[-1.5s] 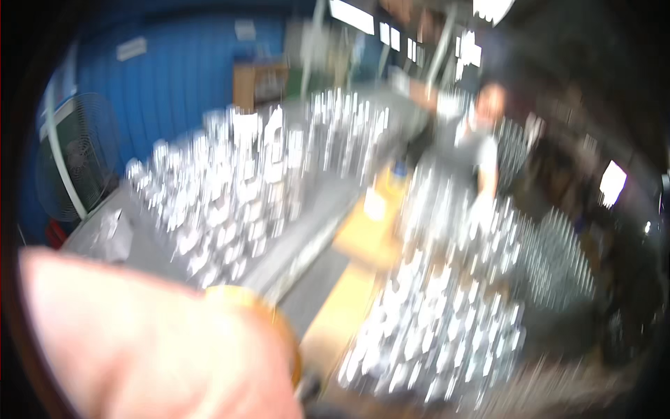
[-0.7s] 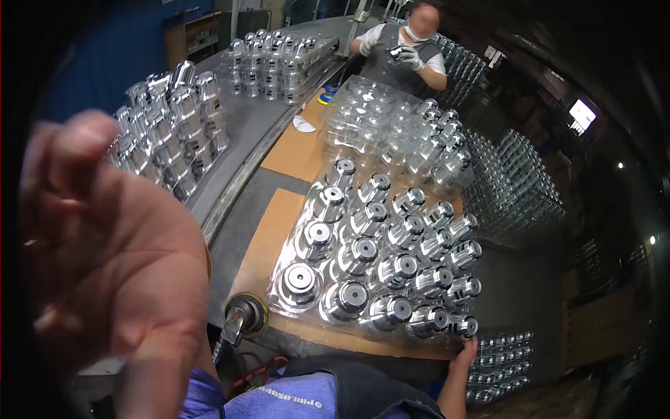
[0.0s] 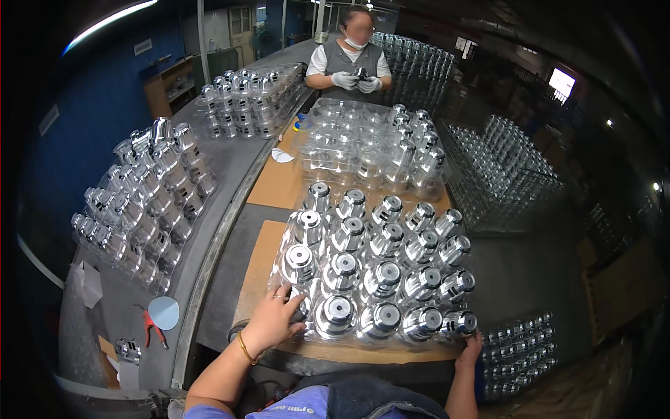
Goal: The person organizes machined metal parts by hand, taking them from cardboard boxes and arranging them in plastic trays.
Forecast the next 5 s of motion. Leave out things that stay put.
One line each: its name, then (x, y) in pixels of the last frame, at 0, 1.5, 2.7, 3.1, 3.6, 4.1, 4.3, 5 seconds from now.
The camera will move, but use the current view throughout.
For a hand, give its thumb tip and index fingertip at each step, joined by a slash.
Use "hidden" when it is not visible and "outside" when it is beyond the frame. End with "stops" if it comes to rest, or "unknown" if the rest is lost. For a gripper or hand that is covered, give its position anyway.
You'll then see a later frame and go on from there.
left hand: (304, 326)/(304, 297) (311, 322)/(310, 299) (304, 313)/(304, 297) (304, 314)/(304, 298) (303, 315)/(305, 298) (291, 312)/(305, 287) (284, 310)/(301, 288) (285, 306)/(301, 286)
right hand: (467, 332)/(472, 323) (470, 336)/(474, 326) (465, 334)/(468, 324) (466, 334)/(470, 325) (467, 335)/(468, 328) (466, 339)/(465, 332) (464, 345)/(465, 337) (464, 344)/(460, 339)

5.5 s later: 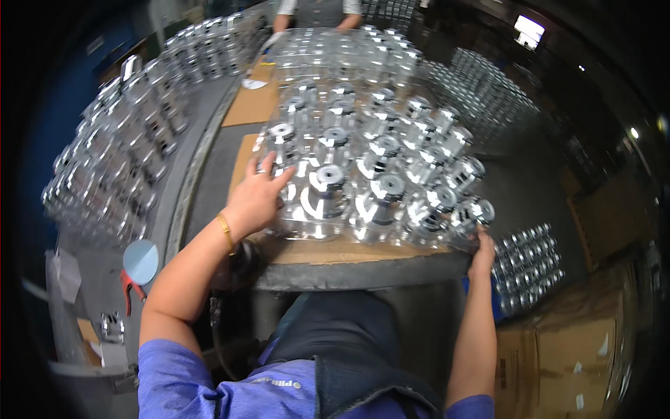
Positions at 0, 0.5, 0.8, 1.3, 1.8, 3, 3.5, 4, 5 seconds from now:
shiny machined metal cup: (274, 186) (274, 186) (274, 186) (274, 186) (274, 186) (340, 211) (346, 203) (354, 203) (273, 192)
left hand: (276, 200)/(295, 168) (256, 193)/(279, 162) (251, 190)/(276, 159) (256, 193)/(279, 162) (260, 200)/(284, 166) (326, 242)/(329, 167) (333, 242)/(328, 161) (324, 246)/(326, 170) (271, 202)/(266, 164)
right hand: (484, 230)/(480, 228) (471, 226)/(468, 220) (469, 225)/(468, 219) (473, 228)/(472, 221) (474, 232)/(467, 227) (365, 234)/(359, 212) (369, 241)/(367, 221) (388, 222)/(379, 202) (351, 238)/(349, 218)

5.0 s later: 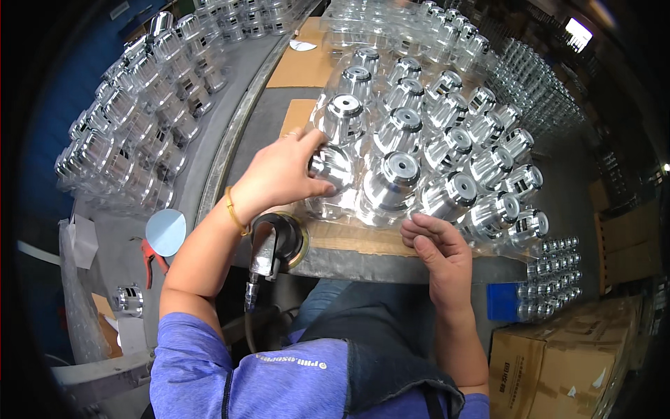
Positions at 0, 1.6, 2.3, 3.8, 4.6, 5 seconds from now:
shiny machined metal cup: (342, 118) (442, 204) (461, 208) (347, 117) stops
shiny machined metal cup: (355, 85) (355, 85) (355, 85) (357, 82) (469, 221) (473, 232)
left hand: (326, 182)/(324, 137) (434, 243)/(442, 156) (419, 260)/(444, 152) (360, 98)/(364, 68) (441, 249)/(494, 166) (461, 283)/(489, 181)
right hand: (418, 239)/(418, 216) (451, 262)/(449, 235) (493, 243)/(486, 225) (405, 262)/(406, 252) (513, 271)/(488, 227) (455, 296)/(467, 265)

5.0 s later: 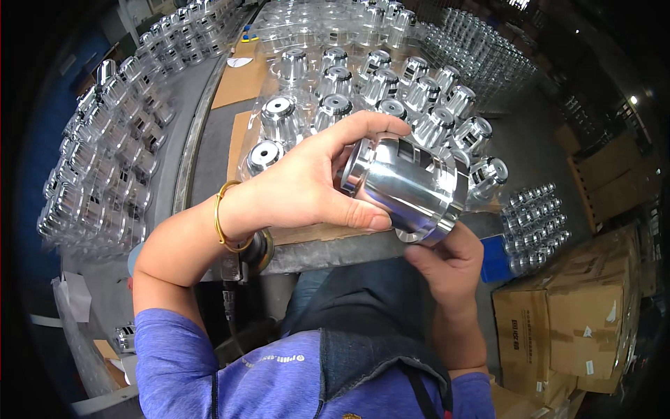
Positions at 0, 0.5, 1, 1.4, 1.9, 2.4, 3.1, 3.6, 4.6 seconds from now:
shiny machined metal cup: (404, 185) (406, 194) (405, 196) (399, 189) (282, 30) (260, 59) (285, 83) stops
left hand: (390, 234)/(404, 132) (383, 240)/(414, 136) (377, 241)/(409, 133) (376, 249)/(406, 130) (292, 48)/(268, 19) (270, 74)/(248, 52) (288, 98)/(282, 68) (302, 59)/(292, 35) (292, 83)/(297, 53)
right hand: (404, 254)/(409, 220) (420, 250)/(424, 210) (408, 261)/(417, 220) (401, 256)/(409, 233) (385, 238)/(389, 203) (387, 234)/(387, 222) (388, 234)/(390, 227) (384, 244)/(384, 231) (381, 241)/(381, 231)

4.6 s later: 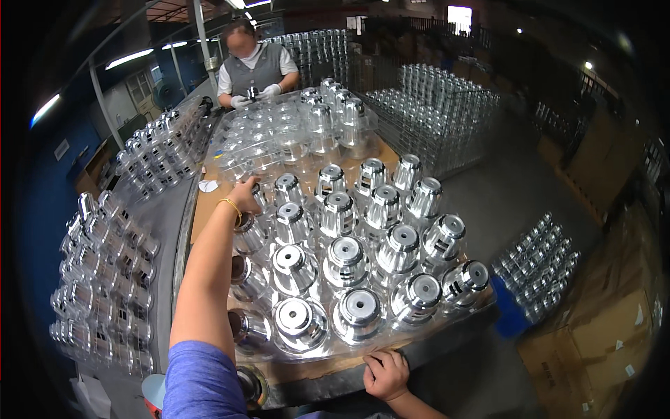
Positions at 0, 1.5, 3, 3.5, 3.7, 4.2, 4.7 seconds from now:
shiny machined metal cup: (254, 197) outside (374, 404) (364, 409) (361, 411) (365, 417) (361, 397)
left hand: (259, 214)/(259, 179) outside/(371, 359) outside/(370, 353) outside/(352, 373) outside/(344, 371) outside/(355, 382) outside/(355, 353)
right hand: (370, 366)/(368, 357) outside outside/(393, 409) outside outside outside/(386, 413) outside/(380, 409)

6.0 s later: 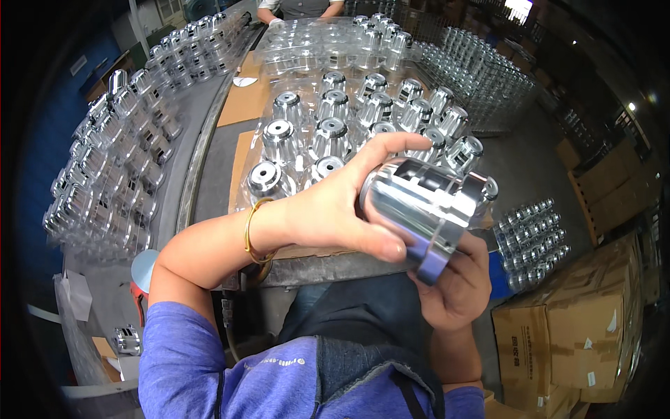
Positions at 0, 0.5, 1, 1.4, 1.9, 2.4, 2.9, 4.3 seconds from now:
shiny machined metal cup: (421, 212) (408, 207) (277, 87) (279, 99) (310, 146) (315, 153) (331, 163) (285, 84)
left hand: (407, 267)/(423, 135) (393, 191)/(415, 155) (286, 105)/(267, 66) (286, 119)/(273, 78) (306, 166)/(310, 115) (308, 171)/(315, 122) (285, 96)/(328, 115) (291, 90)/(271, 68)
right hand: (411, 271)/(417, 258) (397, 270)/(490, 204) (399, 253)/(403, 230) (395, 268)/(401, 240) (396, 270)/(400, 245) stops

